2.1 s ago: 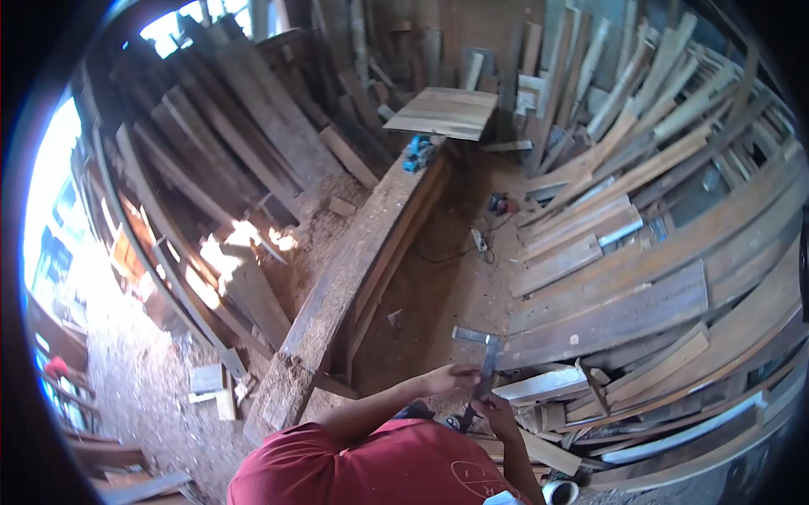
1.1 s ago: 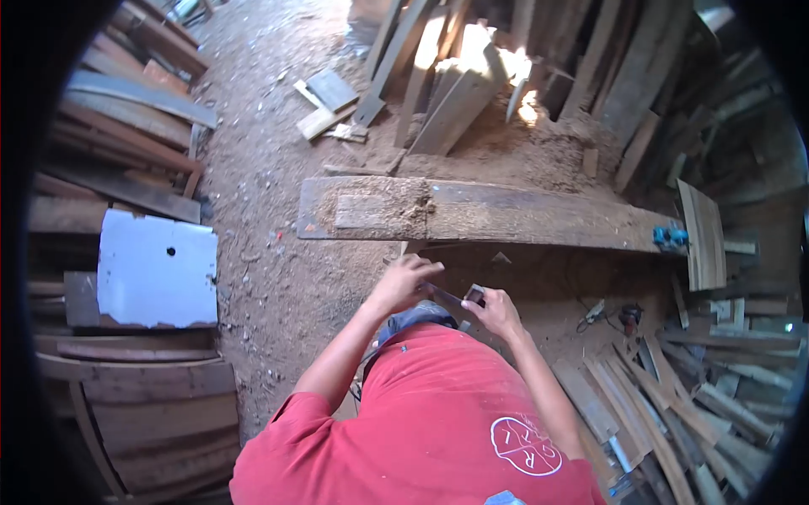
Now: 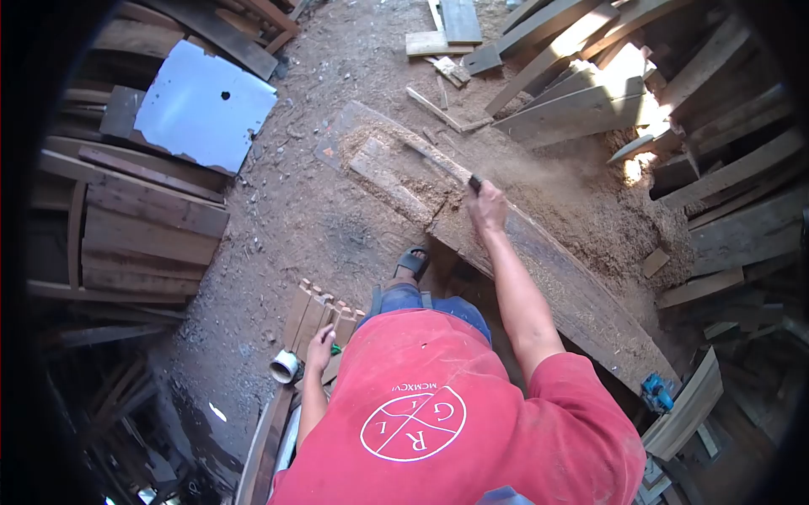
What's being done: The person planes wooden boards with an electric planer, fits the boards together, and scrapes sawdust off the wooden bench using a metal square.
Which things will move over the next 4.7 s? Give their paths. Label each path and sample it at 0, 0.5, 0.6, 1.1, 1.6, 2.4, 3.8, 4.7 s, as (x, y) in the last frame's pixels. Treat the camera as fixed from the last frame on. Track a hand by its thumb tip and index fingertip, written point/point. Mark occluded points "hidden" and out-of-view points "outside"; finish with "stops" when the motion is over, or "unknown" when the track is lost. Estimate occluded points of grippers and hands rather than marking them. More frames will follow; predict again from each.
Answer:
metal try square with dark handle: (449, 170) (480, 250) (503, 228) (512, 217) (509, 223) (569, 284) (628, 363) (521, 277)
left hand: (335, 333)/(333, 326) (356, 372)/(356, 368) (357, 374)/(357, 369) (355, 346)/(352, 337) (360, 360)/(359, 353) unknown
right hand: (468, 183)/(478, 188) (505, 257)/(511, 256) (522, 248)/(530, 249) (532, 242)/(540, 248) (531, 246)/(536, 249) (579, 306)/(577, 315) (630, 362)/(621, 364) (516, 281)/(519, 277)

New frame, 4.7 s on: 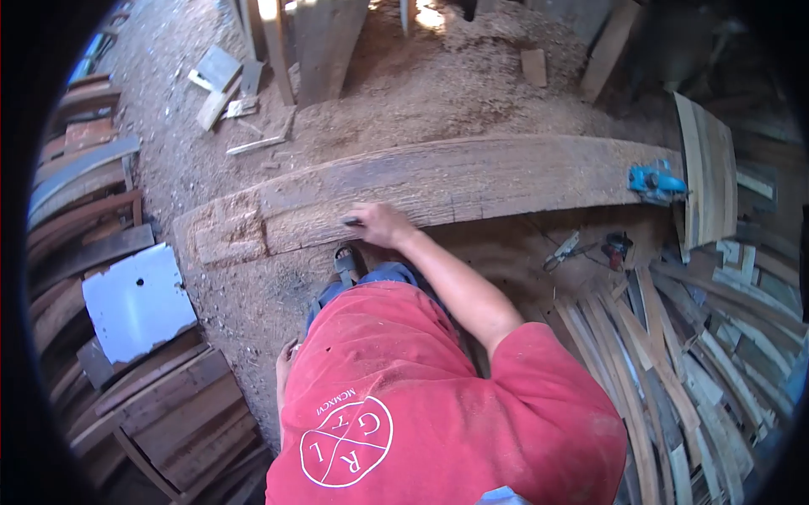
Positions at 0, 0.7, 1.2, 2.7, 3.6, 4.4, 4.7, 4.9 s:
metal try square with dark handle: (353, 220) (320, 185) (294, 235) (279, 230) (269, 239) (250, 227) (272, 237) (294, 194)
left hand: (297, 348)/(296, 339) (333, 379)/(330, 373) (369, 395)/(367, 392) (341, 391)/(340, 386) (346, 395)/(344, 389) (347, 394)/(347, 388) (327, 392)/(326, 386) (328, 391)/(326, 385)
right hand: (349, 228)/(351, 221) (336, 192)/(343, 188) (319, 223)/(320, 218) (321, 226)/(310, 220) (305, 234)/(294, 230) (289, 219)/(279, 214) (298, 228)/(288, 224) (311, 208)/(308, 203)

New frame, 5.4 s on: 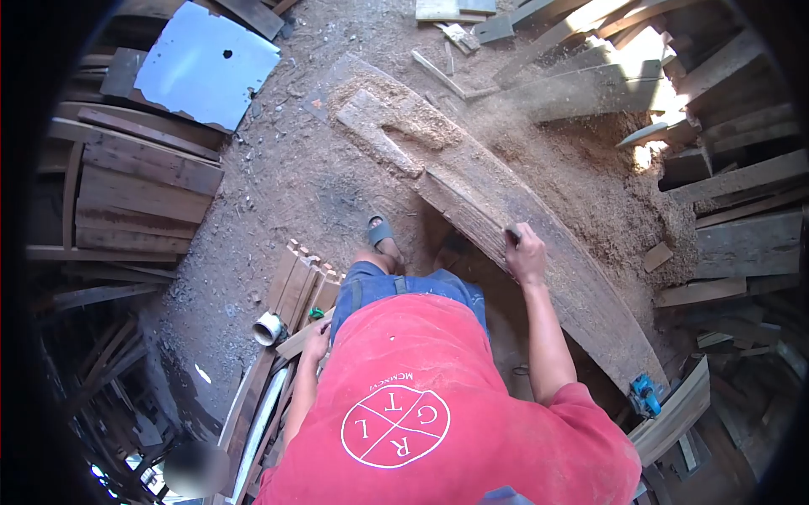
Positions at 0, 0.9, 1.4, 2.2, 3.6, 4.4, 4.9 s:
metal try square with dark handle: (477, 206) (476, 161) (478, 145) (459, 154) (481, 171) (477, 158) (452, 220)
left hand: (332, 325)/(332, 318) (344, 340)/(344, 336) (341, 339)/(341, 333) (344, 341)/(345, 334) (346, 349)/(347, 344) stops
right hand: (507, 230)/(512, 231) (503, 183)/(507, 183) (507, 167)/(513, 170) (490, 173)/(496, 174) (512, 195)/(517, 194) (488, 189)/(494, 191) (472, 242)/(477, 241)

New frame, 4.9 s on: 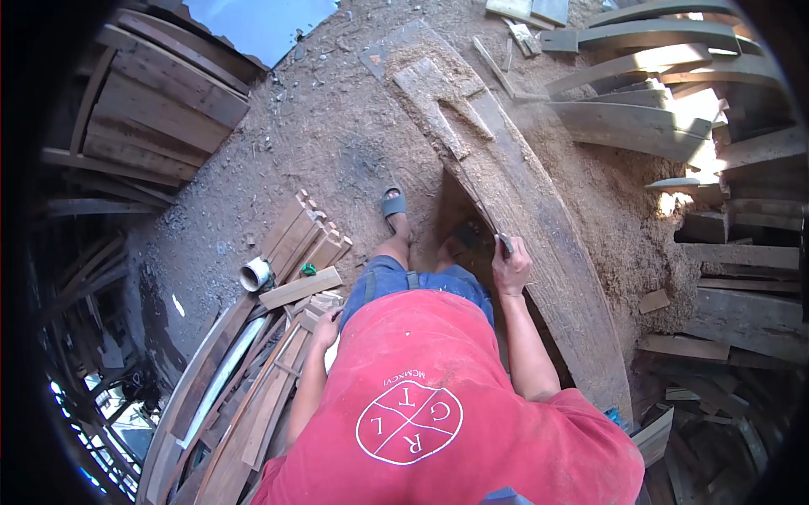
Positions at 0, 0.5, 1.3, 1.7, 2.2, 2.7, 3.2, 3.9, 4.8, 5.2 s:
metal try square with dark handle: (484, 212) (460, 178) (452, 172) (436, 141) (416, 133) (490, 185) (510, 162) (371, 75) (368, 81) (376, 83)
left hand: (343, 313)/(344, 308) (341, 311)/(343, 305) (335, 312)/(335, 305) (335, 314)/(336, 308) (330, 309)/(333, 302) (333, 304)/(335, 298) (337, 277)/(340, 271) (381, 128)/(397, 104) (341, 99)/(355, 89) (347, 101)/(361, 92)
right hand: (498, 238)/(504, 240) (470, 198)/(478, 202) (465, 199)/(472, 201) (447, 165)/(454, 168) (433, 152)/(437, 148) (507, 208)/(511, 208) (515, 198)/(519, 202) (373, 130)/(380, 119) (376, 287)/(394, 283) (376, 288)/(394, 285)

